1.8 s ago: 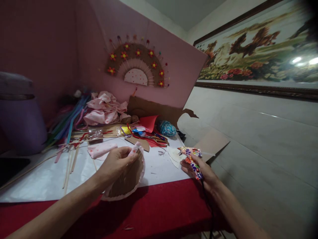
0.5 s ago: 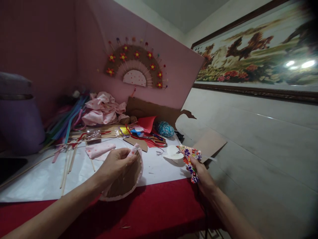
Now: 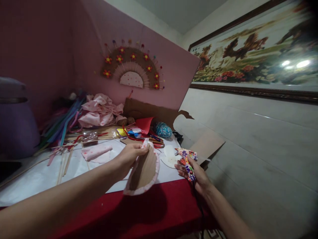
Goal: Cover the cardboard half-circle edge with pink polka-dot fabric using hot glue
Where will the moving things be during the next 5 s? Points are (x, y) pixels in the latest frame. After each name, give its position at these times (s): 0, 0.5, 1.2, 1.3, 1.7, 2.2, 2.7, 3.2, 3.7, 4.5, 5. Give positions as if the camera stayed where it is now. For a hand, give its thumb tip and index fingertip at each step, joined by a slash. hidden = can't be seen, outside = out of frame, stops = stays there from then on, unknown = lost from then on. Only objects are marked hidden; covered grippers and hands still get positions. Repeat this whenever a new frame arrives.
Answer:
cardboard half-circle with pink polka-dot fabric edge: (144, 171) (170, 171) (162, 151) (148, 153) (110, 180) (108, 182) stops
floral-patterned hot glue gun: (187, 161) (196, 160) (208, 165) (198, 162) (145, 158) (144, 158) stops
left hand: (153, 147)/(149, 153) (170, 154)/(174, 158) (168, 137)/(164, 141) (159, 136)/(153, 141) (128, 157)/(127, 158) (127, 157)/(129, 160) (126, 160)/(130, 163) (127, 159)/(128, 166) (127, 160)/(129, 166) (130, 157)/(130, 165) (129, 158)/(130, 162)
right hand: (185, 156)/(181, 157) (195, 153)/(189, 157) (198, 162)/(195, 163) (188, 163)/(183, 162) (140, 161)/(137, 170) (139, 159)/(137, 170) (139, 161)/(138, 173) (138, 161)/(139, 175) stops

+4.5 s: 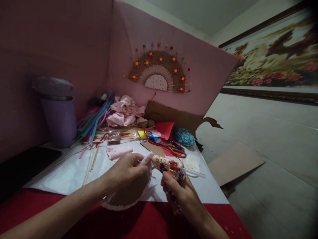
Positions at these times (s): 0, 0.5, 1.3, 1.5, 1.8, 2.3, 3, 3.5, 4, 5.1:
cardboard half-circle with pink polka-dot fabric edge: (130, 190) (130, 189) (130, 190) (130, 190) (130, 190) (130, 187) (130, 186) (131, 183) stops
left hand: (154, 165)/(153, 172) (153, 165)/(152, 169) (154, 166)/(153, 171) (152, 165)/(152, 168) (152, 166)/(152, 168) (150, 164)/(152, 164) (151, 163)/(152, 164) (150, 160)/(151, 162) (149, 158)/(149, 161) (151, 158)/(152, 160)

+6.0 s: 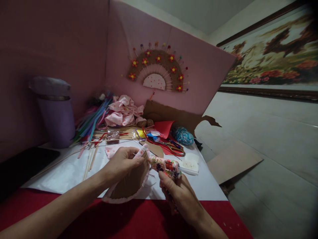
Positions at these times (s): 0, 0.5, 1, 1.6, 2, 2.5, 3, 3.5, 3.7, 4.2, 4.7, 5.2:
cardboard half-circle with pink polka-dot fabric edge: (129, 181) (129, 183) (130, 189) stops
floral-patterned hot glue gun: (166, 170) (170, 168) (169, 168) (169, 168) (168, 169) (169, 168) (169, 167) (170, 168) (168, 167) (168, 168) (168, 168) (184, 163)
left hand: (148, 157)/(150, 160) (149, 160)/(149, 162) (151, 165)/(151, 167) (153, 166)/(153, 169) (153, 167)/(154, 171) (152, 165)/(152, 166) (153, 167)/(154, 171) (153, 166)/(153, 170) (154, 168)/(154, 171) (151, 167)/(151, 167) stops
right hand: (160, 171)/(163, 188) (164, 169)/(162, 185) (163, 169)/(161, 184) (163, 169)/(162, 185) (162, 169)/(162, 186) (163, 169)/(164, 187) (163, 169)/(163, 186) (164, 168)/(163, 184) (163, 169)/(162, 184) (163, 169)/(162, 186) (163, 169)/(162, 186) (180, 160)/(170, 167)

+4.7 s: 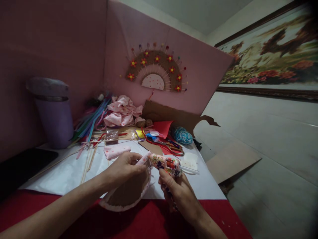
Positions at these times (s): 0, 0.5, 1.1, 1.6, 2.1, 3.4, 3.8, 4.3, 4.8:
floral-patterned hot glue gun: (166, 168) (182, 162) (192, 174) (192, 176) (189, 180) stops
left hand: (150, 168)/(150, 167) (149, 167)/(149, 169) (149, 165)/(147, 166) (151, 168)/(152, 165) (151, 171)/(154, 169) (150, 169)/(144, 176) (152, 172)/(156, 178) (152, 172)/(155, 176) (151, 168)/(153, 168)
right hand: (161, 169)/(161, 186) (178, 159)/(169, 167) (196, 181)/(195, 176) (161, 149)/(155, 161) (153, 156)/(154, 162) (149, 168)/(146, 162) (153, 155)/(151, 163) (156, 151)/(151, 162) (155, 160)/(155, 164)

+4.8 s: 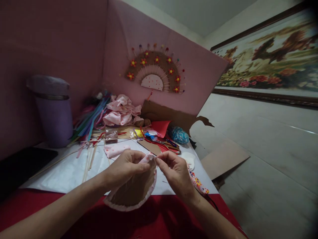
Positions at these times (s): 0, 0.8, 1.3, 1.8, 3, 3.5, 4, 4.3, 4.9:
cardboard half-circle with pink polka-dot fabric edge: (134, 187) (137, 185) (138, 188) (134, 191) (137, 195) (135, 197) (135, 193) (135, 190) (137, 189)
left hand: (152, 165)/(154, 166) (154, 167)/(157, 159) (154, 169)/(160, 163) (156, 169)/(159, 169) (156, 173)/(165, 163) (154, 174)/(160, 173) (154, 169)/(159, 159) (154, 166)/(157, 156) (154, 165)/(156, 162)
right hand: (156, 158)/(156, 162) (155, 154)/(155, 165) (156, 158)/(154, 170) (155, 162)/(154, 176) (157, 155)/(151, 170) (153, 160)/(154, 177) stops

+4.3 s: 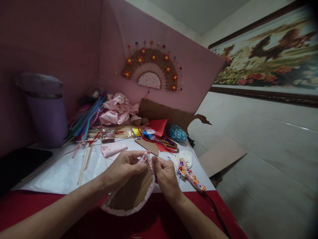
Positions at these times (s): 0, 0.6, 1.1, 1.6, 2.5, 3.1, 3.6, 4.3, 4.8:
cardboard half-circle with pink polka-dot fabric edge: (131, 189) (133, 188) (133, 186) (135, 187) (137, 189) (134, 194) (135, 197) (135, 192) (137, 190)
left hand: (150, 165)/(154, 155) (150, 164)/(153, 161) (151, 162)/(151, 161) (151, 167)/(151, 150) (155, 175)/(143, 181) (155, 166)/(149, 171) (153, 162)/(147, 170) (151, 159)/(146, 168) (154, 161)/(149, 169)
right hand: (153, 156)/(152, 173) (154, 161)/(152, 175) (151, 161)/(150, 172) (160, 155)/(150, 163) (158, 165)/(158, 174) (158, 164)/(151, 163) (152, 163)/(149, 164) (187, 170)/(185, 161) (191, 176)/(189, 172)

